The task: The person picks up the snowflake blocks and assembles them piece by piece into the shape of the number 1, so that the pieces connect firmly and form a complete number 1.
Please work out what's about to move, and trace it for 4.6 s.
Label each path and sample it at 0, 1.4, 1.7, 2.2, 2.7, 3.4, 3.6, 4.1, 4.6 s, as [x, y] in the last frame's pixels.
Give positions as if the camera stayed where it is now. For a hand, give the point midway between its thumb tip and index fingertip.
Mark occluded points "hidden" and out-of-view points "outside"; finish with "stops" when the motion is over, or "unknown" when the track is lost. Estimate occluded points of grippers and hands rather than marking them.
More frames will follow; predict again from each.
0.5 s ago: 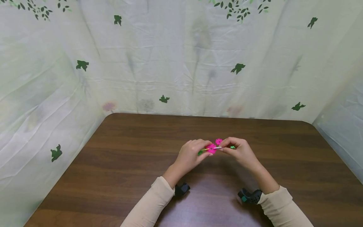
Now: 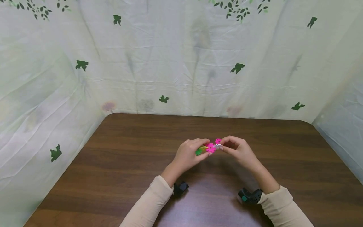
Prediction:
white snowflake block: [218, 146] [212, 148] stops
pink snowflake block: hidden hidden [241, 144] [241, 144] [241, 144] [243, 146] [242, 143] [235, 140] [227, 141]
right hand: [214, 147] [214, 144] [222, 138] [233, 138] [235, 142] [235, 145] [233, 142] [229, 139] [221, 141]

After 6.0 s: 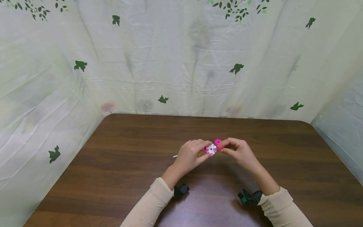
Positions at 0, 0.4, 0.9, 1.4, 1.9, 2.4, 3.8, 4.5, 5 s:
white snowflake block: [212, 149] [211, 149] [211, 150] [207, 152] [204, 149] stops
pink snowflake block: [219, 148] [218, 147] [217, 148] [215, 150] [211, 147] stops
green snowflake block: [231, 145] [231, 145] [231, 145] [231, 145] [231, 145] [231, 145] [231, 146] [231, 143] [224, 141]
right hand: [214, 149] [214, 147] [214, 147] [211, 149] [217, 141] [227, 138] [225, 146] [225, 141] [220, 141]

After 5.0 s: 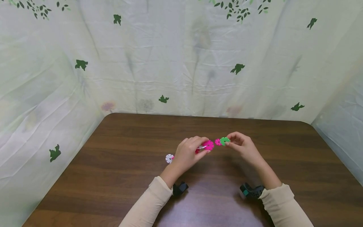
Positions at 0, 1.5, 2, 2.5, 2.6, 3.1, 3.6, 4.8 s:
pink snowflake block: [209, 146] [211, 147] [212, 148] [212, 149] [212, 149] [210, 147] [210, 148] [198, 143]
green snowflake block: [225, 141] [222, 145] [220, 146] [219, 148] [219, 148] [218, 146] [216, 145] [206, 141]
right hand: [220, 141] [219, 146] [217, 147] [216, 149] [216, 149] [214, 147] [213, 145] [218, 137]

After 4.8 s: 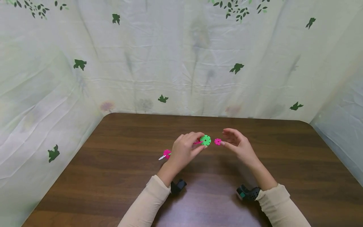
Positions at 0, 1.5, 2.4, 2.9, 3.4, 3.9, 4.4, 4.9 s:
right hand: [217, 136] [213, 141] [218, 140] [215, 137] [212, 140] [211, 143] [211, 144] [208, 142]

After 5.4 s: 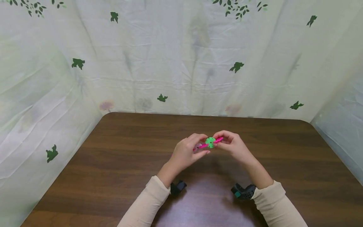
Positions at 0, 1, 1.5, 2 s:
chain of multicolored snowflake blocks: [197, 148] [203, 154] [209, 158] hidden
white snowflake block: [198, 148] [209, 144] [210, 144] hidden
pink snowflake block: [203, 146] [214, 139] [213, 137] hidden
green snowflake block: [210, 143] [218, 133] [214, 130] hidden
pink snowflake block: [218, 140] [225, 128] [217, 122] hidden
right hand: [208, 141] [217, 129] [211, 124] unknown

